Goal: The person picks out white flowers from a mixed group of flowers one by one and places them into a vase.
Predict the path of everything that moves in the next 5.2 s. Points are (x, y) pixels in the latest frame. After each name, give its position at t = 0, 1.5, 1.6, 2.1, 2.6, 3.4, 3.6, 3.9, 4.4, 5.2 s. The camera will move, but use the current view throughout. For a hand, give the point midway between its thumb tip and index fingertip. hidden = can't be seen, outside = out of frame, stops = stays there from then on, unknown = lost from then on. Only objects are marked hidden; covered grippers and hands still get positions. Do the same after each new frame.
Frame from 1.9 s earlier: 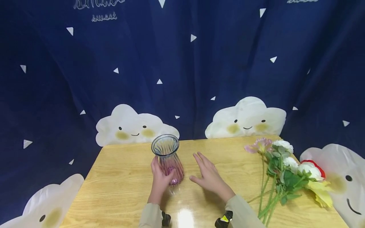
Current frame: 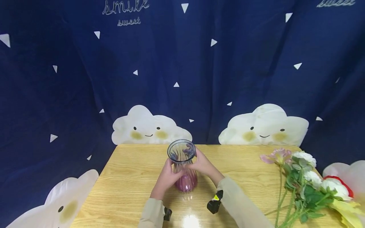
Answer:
purple ribbed glass vase: (184, 167) (209, 199) (210, 198) (210, 198) (210, 198) (210, 198) (210, 198) (210, 198) hidden hidden
white rose with short leafy stem: (322, 199) (322, 199) (322, 199) (322, 199) (322, 199) (328, 203) (328, 204) (331, 206) (330, 204) (328, 200)
left hand: (183, 161) (207, 190) stops
right hand: (186, 155) (221, 186) (226, 185) (262, 186) (300, 203) (302, 213) (304, 210) (304, 221) (298, 222) (309, 217)

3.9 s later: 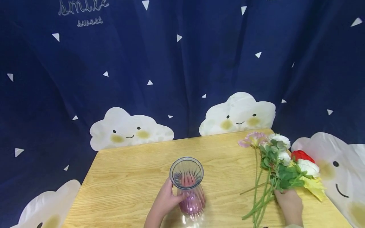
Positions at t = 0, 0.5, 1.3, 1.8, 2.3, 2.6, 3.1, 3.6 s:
white rose with short leafy stem: (297, 177) (296, 176) (294, 172) (284, 150) (253, 121) (239, 110) (235, 103) (216, 91)
right hand: (278, 195) (273, 197) (281, 190) (276, 167) (249, 143) (235, 136) (227, 132) (209, 125)

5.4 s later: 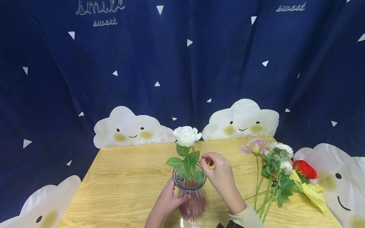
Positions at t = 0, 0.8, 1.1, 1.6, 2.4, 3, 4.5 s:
white rose with long leafy stem: (275, 170) (275, 170) (275, 170) (275, 170) (275, 170) (276, 169) (280, 148)

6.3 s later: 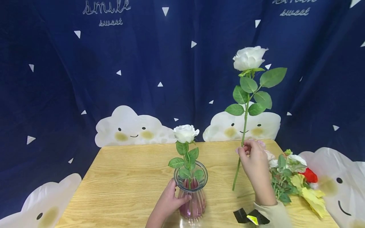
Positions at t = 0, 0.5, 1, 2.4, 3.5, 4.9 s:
white rose with long leafy stem: (247, 106) (234, 94) (228, 83) (186, 150) (175, 145) (175, 145)
right hand: (244, 146) (231, 139) (222, 135) (197, 161) (225, 158) (260, 177)

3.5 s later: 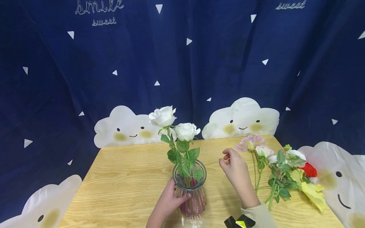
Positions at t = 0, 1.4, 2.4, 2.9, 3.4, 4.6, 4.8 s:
white flower spray with two blooms and a bud: (282, 169) (282, 169) (282, 169) (282, 169) (283, 169) (287, 159) (288, 157)
right hand: (223, 156) (260, 174) (271, 199) unknown

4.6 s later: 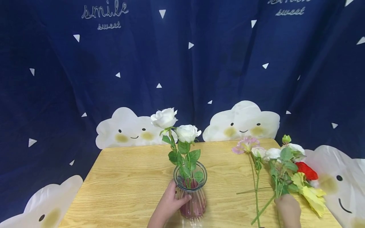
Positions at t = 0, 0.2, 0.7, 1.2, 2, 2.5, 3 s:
white flower spray with two blooms and a bud: (287, 160) (288, 158) (273, 130) (250, 118) (244, 99) (235, 92) hidden

